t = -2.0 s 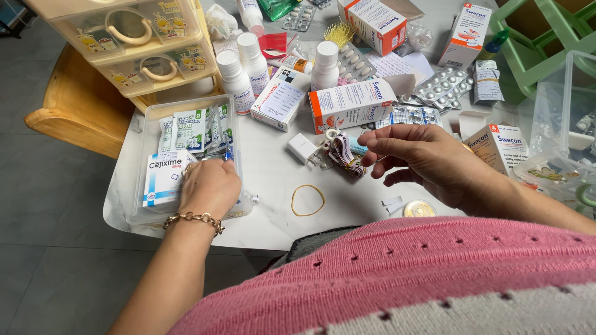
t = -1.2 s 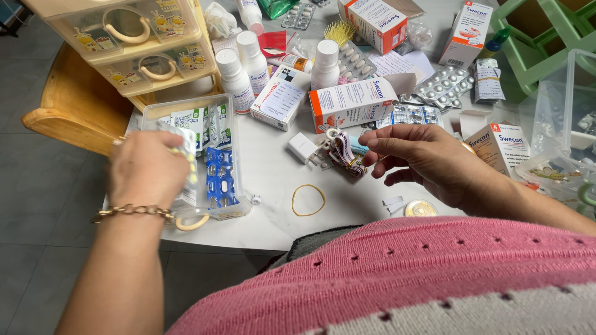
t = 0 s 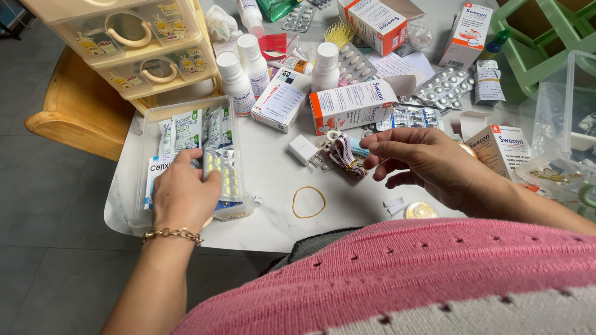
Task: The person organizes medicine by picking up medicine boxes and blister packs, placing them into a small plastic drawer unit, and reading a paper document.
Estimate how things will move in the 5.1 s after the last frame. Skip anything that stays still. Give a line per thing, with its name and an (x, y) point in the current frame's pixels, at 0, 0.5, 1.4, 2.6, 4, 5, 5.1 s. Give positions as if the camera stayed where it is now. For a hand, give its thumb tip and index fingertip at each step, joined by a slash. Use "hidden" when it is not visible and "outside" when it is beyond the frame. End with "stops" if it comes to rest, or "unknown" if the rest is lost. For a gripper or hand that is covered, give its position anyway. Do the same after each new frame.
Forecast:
clear drawer with cream handle: (191, 160) (179, 164) stops
blister pack of yellow pills: (223, 173) (211, 178) (202, 178) (203, 187) stops
blue blister pack: (226, 205) (226, 205) (226, 205) (198, 178) (336, 131) (342, 137) (347, 140)
left hand: (214, 174)/(196, 151) (211, 187)/(195, 167) (191, 166)/(176, 147) (207, 173)/(202, 178) (322, 126)/(323, 124) (331, 139)/(324, 96) (336, 139)/(328, 103)
right hand: (376, 142)/(364, 150) (377, 144)/(366, 152) (376, 146)/(364, 153) (375, 149)/(367, 160) (363, 123)/(356, 130) (353, 138)/(339, 101) (358, 138)/(345, 109)

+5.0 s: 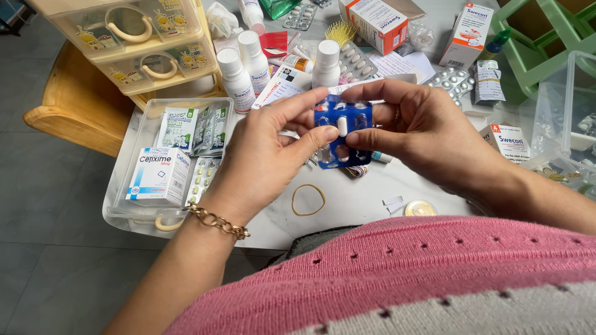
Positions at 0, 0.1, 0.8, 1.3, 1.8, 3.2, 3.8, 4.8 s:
blue blister pack: (343, 133) (348, 136) (351, 124) (359, 113) (357, 141) (348, 108) (351, 102) (343, 114)
left hand: (331, 136)/(325, 93) (336, 136)/(329, 100) (336, 105)/(346, 117) (336, 102)/(353, 100) (341, 111)/(340, 122) (316, 86)/(326, 90) (316, 85)/(327, 100) (315, 91)/(324, 111)
right hand: (353, 135)/(340, 98) (358, 135)/(345, 106) (370, 98)/(359, 117) (380, 86)/(366, 102) (369, 113)/(359, 116) (373, 97)/(366, 102) (374, 95)/(367, 93) (369, 94)/(345, 85)

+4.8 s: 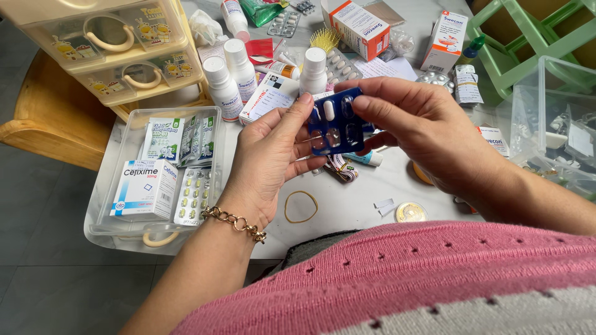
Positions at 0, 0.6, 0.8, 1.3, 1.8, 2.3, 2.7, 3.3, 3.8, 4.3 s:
blue blister pack: (336, 123) (332, 126) (344, 120) (359, 100) (350, 142) (189, 177) (191, 182) (195, 184) (202, 186) (204, 166)
left hand: (307, 100)/(315, 120) (312, 108)/(320, 109) (319, 103)/(330, 114) (346, 119)/(343, 134) (328, 134)/(330, 134) (181, 174)/(173, 168) (186, 166)/(169, 152) (192, 186)/(189, 182) (206, 177)/(192, 187) (219, 166)/(205, 149)
right hand: (361, 102)/(336, 93) (356, 132)/(329, 93) (359, 116)/(344, 102) (376, 85)/(359, 92) (368, 113)/(342, 108) (360, 113)/(342, 109) (374, 112)/(356, 114) (367, 115)/(351, 117) (364, 116)/(348, 122) (375, 129)/(363, 129)

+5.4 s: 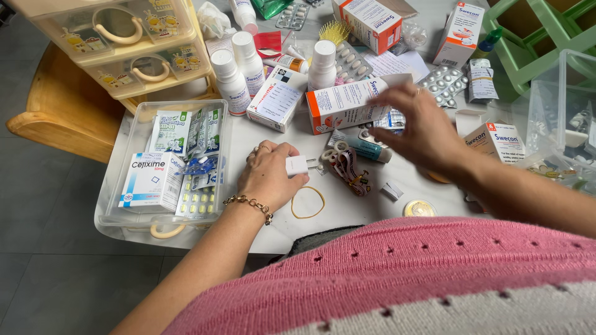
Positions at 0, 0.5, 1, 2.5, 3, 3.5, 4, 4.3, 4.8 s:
clear drawer with cream handle: (171, 166) (171, 166) (171, 166) (153, 154) (167, 144) (175, 141) (181, 130) (172, 124) (166, 124)
open white and orange Swecon box: (349, 104) (354, 91) (394, 94) (386, 92) stops
left hand: (305, 181)/(294, 160) (300, 184)/(296, 159) (214, 149)/(182, 114) (122, 199)/(99, 191) (92, 130)/(56, 113) (107, 81)/(96, 60) (120, 94)/(94, 64) (123, 100)/(87, 65) (140, 167)/(72, 79)
right hand: (374, 135)/(373, 106) (380, 125)/(386, 76) (405, 123)/(439, 93) (196, 87)/(181, 71) (188, 143)/(205, 110) (204, 128)/(212, 104) (204, 109)/(203, 93) (182, 117)/(199, 71) (199, 150)/(161, 43)

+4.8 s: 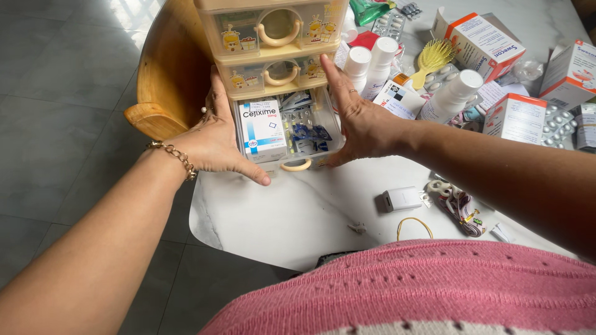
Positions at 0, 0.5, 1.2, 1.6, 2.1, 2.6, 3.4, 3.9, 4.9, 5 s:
clear drawer with cream handle: (284, 130) (279, 108) (279, 101) stops
clear drawer with green handle: hidden hidden hidden hidden outside outside (486, 213) (514, 187) outside outside
left hand: (266, 177)/(206, 73) (257, 116)/(223, 73) (266, 135)/(217, 98) (315, 155)/(282, 117) (448, 172)/(444, 146) (562, 181)/(564, 165) (394, 198)/(344, 182) (423, 150)/(375, 147) outside/(551, 94) outside/(555, 89)
right hand: (326, 166)/(327, 51) (332, 105)/(339, 43) (362, 143)/(356, 123) (450, 156)/(437, 148) outside outside outside (583, 144)/(587, 124) outside outside

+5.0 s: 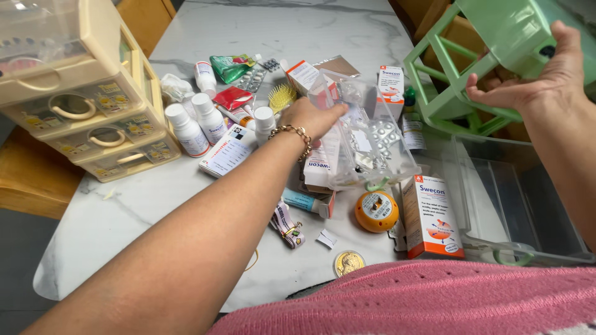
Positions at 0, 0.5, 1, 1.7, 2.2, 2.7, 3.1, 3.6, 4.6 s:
clear drawer with green handle: (363, 132) (352, 137) stops
green drawer unit frame with clear lid: (494, 56) (378, 44) (116, 155) (37, 255) (41, 236) (52, 235) (67, 228) (58, 219) (58, 219)
small green bottle with blue cap: (410, 100) (410, 100) (410, 100) hidden hidden hidden hidden hidden (456, 97)
white paper sheet: hidden (425, 124) (425, 124) hidden hidden hidden hidden hidden (436, 108)
left hand: (346, 109)/(322, 115) (329, 21)/(327, 56) outside/(98, 106) outside outside outside outside (187, 107)/(189, 120) (356, 115)/(361, 110)
right hand: (553, 21)/(514, 40) outside (96, 168)/(127, 137) (140, 230)/(147, 198) (67, 158)/(84, 149) unknown

